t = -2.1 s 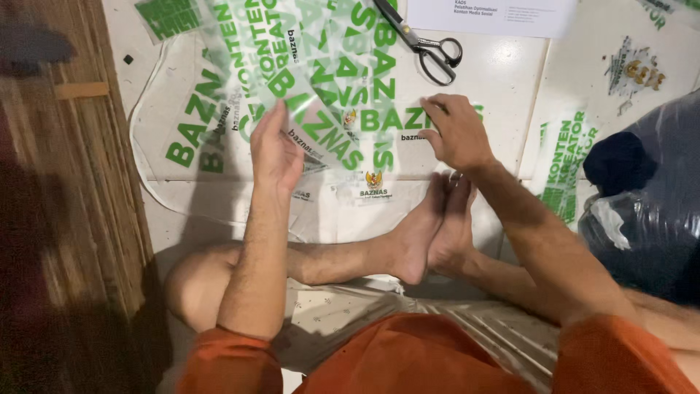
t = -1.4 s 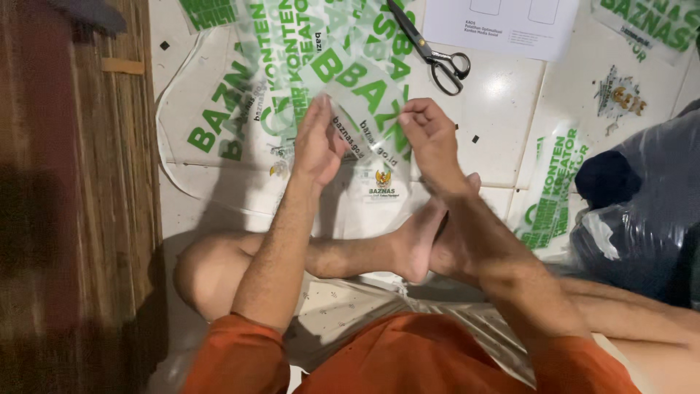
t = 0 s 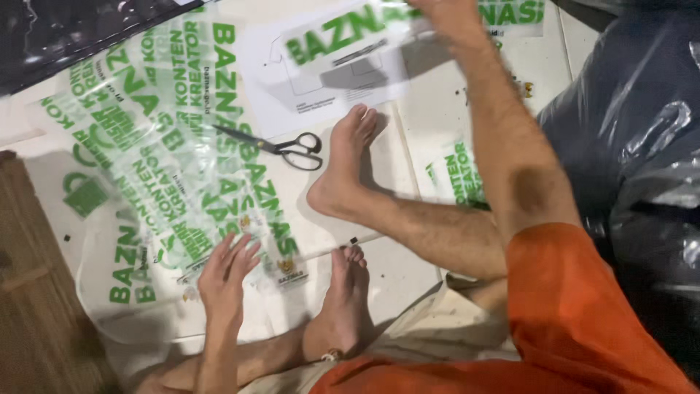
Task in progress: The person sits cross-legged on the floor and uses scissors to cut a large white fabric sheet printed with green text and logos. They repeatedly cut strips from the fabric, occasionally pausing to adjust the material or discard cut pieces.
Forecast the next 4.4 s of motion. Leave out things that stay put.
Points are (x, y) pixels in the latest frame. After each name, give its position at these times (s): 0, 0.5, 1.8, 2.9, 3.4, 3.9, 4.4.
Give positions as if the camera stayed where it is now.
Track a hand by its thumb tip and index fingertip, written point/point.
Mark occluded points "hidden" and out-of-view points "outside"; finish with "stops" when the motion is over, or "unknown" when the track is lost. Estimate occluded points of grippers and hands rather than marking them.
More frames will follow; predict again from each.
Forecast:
black tailor scissors: (273, 147) (273, 147) (273, 147) (273, 147) (273, 147) (294, 161) (322, 295)
green BAZNAS transfer strip: (355, 33) outside (452, 30) stops
green BAZNAS transfer strip: (355, 33) outside (451, 28) stops
long KONTEN KREATOR printed sheet: (148, 164) (148, 164) (142, 181) (223, 142) (269, 142) (253, 150) (272, 166)
small gold emblem transfer piece: hidden hidden (190, 273) (172, 272) (195, 253) (165, 258) (169, 260)
small gold emblem transfer piece: hidden hidden (208, 262) (210, 275) (223, 262) (195, 267) (193, 277)
left hand: (243, 251)/(234, 234) (246, 265)/(195, 271) (197, 286)/(212, 294) (179, 290)/(168, 275) (199, 263)/(190, 264) (193, 275)/(187, 277) (194, 282)/(183, 274)
right hand: outside (387, 34)/(383, 21) (200, 252)/(209, 245) (240, 77)/(259, 71) (307, 174)/(325, 157) (301, 175)/(320, 158) (361, 347)/(351, 326)

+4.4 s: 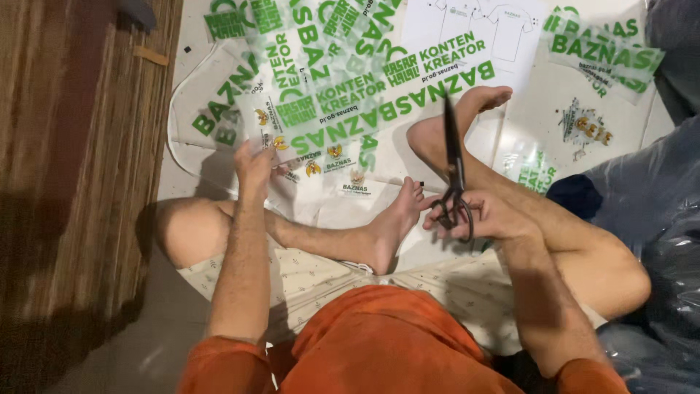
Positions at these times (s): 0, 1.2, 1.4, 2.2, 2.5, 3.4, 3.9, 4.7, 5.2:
black tailor scissors: (455, 175) (315, 196) (310, 189) (306, 186) (305, 178) (298, 166) (295, 158) (288, 143) (282, 129)
long KONTEN KREATOR printed sheet: (388, 88) (383, 91) (379, 91) (374, 90) (376, 90) (371, 86) (367, 85) (360, 80) (352, 79)
left hand: (276, 146)/(266, 136) (285, 147)/(287, 157) (284, 145)/(287, 157) (283, 142)/(285, 156) (286, 147)/(287, 159) (283, 147)/(283, 159) (283, 148)/(281, 160) (280, 136)/(282, 151) (278, 135)/(281, 154)
right hand: (447, 242)/(443, 223) (324, 204)/(324, 239) (319, 193)/(318, 233) (312, 197)/(317, 232) (315, 187)/(318, 227) (307, 176)/(313, 212) (301, 167)/(310, 205) (297, 150)/(307, 189) (289, 131)/(297, 170)

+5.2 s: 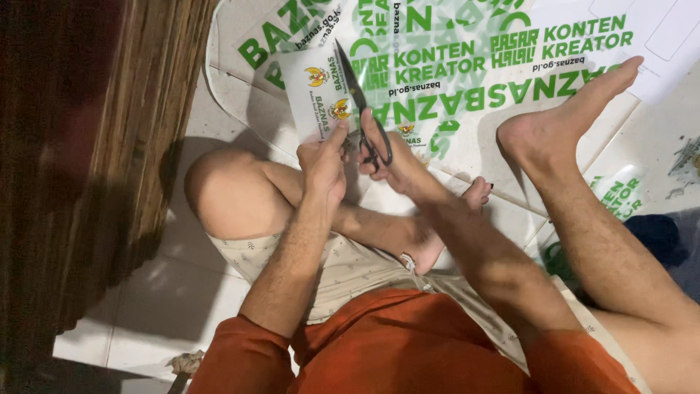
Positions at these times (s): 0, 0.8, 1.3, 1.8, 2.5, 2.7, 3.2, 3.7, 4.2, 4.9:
black tailor scissors: (360, 104) (603, 135) (613, 242) (539, 276) (549, 280) (541, 266) (539, 263) (520, 280) (504, 261) (522, 224)
long KONTEN KREATOR printed sheet: (486, 68) outside stops
small gold emblem transfer piece: (323, 79) (410, 208) (443, 180) (462, 212) (480, 235) (472, 220) (437, 188) (468, 228) (467, 220) (483, 274)
small gold emblem transfer piece: (332, 111) (448, 206) (487, 195) (534, 226) (544, 252) (528, 241) (477, 224) (492, 277) (473, 263) (482, 314)
left hand: (350, 107)/(346, 130) (349, 301)/(407, 231) (498, 216)/(495, 203) (548, 244)/(537, 218) (559, 272)/(547, 249) (538, 264)/(525, 252) (474, 244)/(458, 243) (512, 254)/(444, 293) (490, 264)/(461, 257) (504, 306)/(505, 289)
right hand: (365, 106)/(359, 152) (490, 186)/(483, 183) (513, 289)/(523, 252) (543, 373)/(484, 281) (542, 370)/(509, 302) (536, 347)/(519, 302) (538, 338)/(511, 297) (543, 363)/(497, 302) (510, 335)/(487, 291) (498, 288)/(495, 275)

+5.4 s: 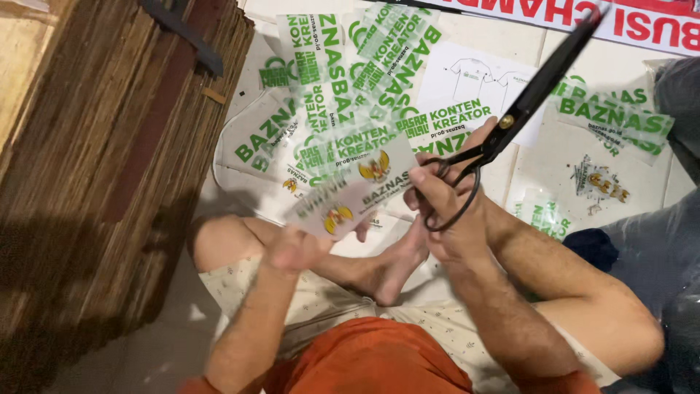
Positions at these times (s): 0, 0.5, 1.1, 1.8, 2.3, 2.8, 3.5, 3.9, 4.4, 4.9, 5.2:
black tailor scissors: (503, 129) (421, 208) (412, 227) (455, 145) (455, 142) (416, 247) (392, 245) (392, 249) (387, 249) (381, 250) (381, 254)
small gold emblem transfer piece: (341, 199) (297, 170) (310, 179) (363, 209) (370, 221) (317, 186) (329, 203) (331, 206) (337, 224) (337, 232) (333, 233)
small gold emblem transfer piece: (381, 178) (343, 165) (356, 175) (379, 237) (392, 188) (341, 148) (362, 157) (352, 161) (373, 177) (366, 190) (371, 199)
left hand: (314, 227)/(359, 199) (369, 174)/(377, 188) (379, 183)/(378, 180) (387, 248)/(395, 226) (375, 222)/(370, 221) (326, 189)/(321, 191) (338, 201)/(333, 195) (331, 191)/(327, 208) (343, 206)/(327, 230) (344, 219)/(342, 222) (342, 221)/(331, 228)
right hand: (412, 163)/(416, 177) (432, 289)/(403, 238) (421, 296)/(420, 277) (392, 210)/(399, 218) (398, 199)/(412, 205) (460, 314)/(431, 292) (434, 317)/(408, 288) (428, 312)/(426, 294) (422, 320)/(421, 296) (421, 327)/(414, 298) (420, 323)/(413, 302)

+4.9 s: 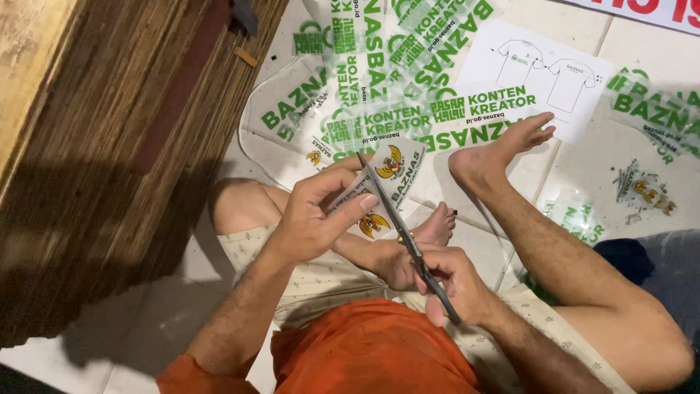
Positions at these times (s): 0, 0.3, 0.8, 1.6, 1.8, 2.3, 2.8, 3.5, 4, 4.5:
black tailor scissors: (405, 236) (403, 241) (398, 213) (365, 176) stops
small gold emblem transfer piece: (362, 212) (357, 213) (295, 154) (371, 188) (375, 181) (396, 176) (375, 174) (612, 127) (636, 186) (645, 182)
small gold emblem transfer piece: (398, 172) (402, 182) (303, 129) (397, 174) (399, 172) (399, 175) (379, 173) (612, 127) (636, 186) (645, 182)
left hand: (371, 200)/(368, 203) (368, 201)/(356, 208) (288, 136)/(290, 144) (379, 177)/(373, 185) (379, 172)/(380, 171) (363, 158)/(391, 158) (361, 185)/(369, 190) (397, 189)/(400, 178) (384, 184)/(383, 180) (322, 162)/(320, 155)
right hand: (440, 319)/(432, 289) (438, 316)/(430, 293) (405, 240)/(421, 240) (412, 155)/(389, 148) (414, 172)/(410, 163) (394, 181)/(403, 178) (413, 178)/(431, 159) (623, 138)/(625, 136) (646, 191)/(653, 195) (491, 139)/(482, 133)

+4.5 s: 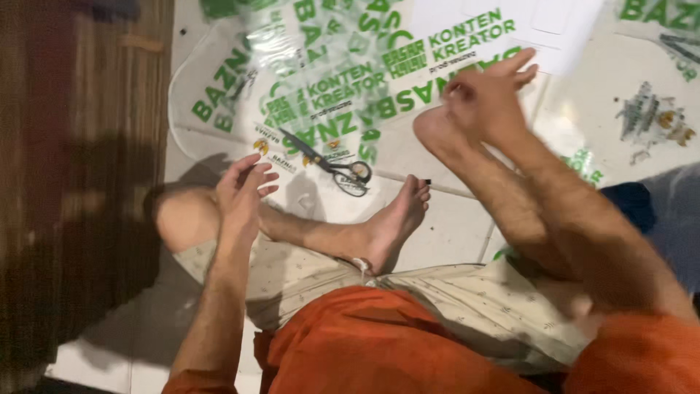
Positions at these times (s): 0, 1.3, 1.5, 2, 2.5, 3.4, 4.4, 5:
black tailor scissors: (326, 164) (365, 189) (411, 145) (410, 61) (394, 26) (411, 48) (414, 208) (380, 233)
long KONTEN KREATOR printed sheet: (394, 79) (346, 50) (349, 61) (350, 98) (353, 111) (333, 67) (321, 83) (332, 90)
left hand: (261, 167)/(260, 157) (277, 106)/(270, 100) (299, 131)/(293, 126) (318, 210)/(300, 180) (325, 232)/(309, 186) (331, 170)/(322, 147) (333, 160)/(328, 157) (349, 170)/(340, 165)
right hand: (456, 101)/(446, 95) (352, 223)/(360, 219) (361, 166)/(369, 171) (380, 84)/(387, 97) (371, 78)/(389, 73) (363, 100)/(382, 100) (403, 285)/(406, 266) (383, 254)/(381, 281)

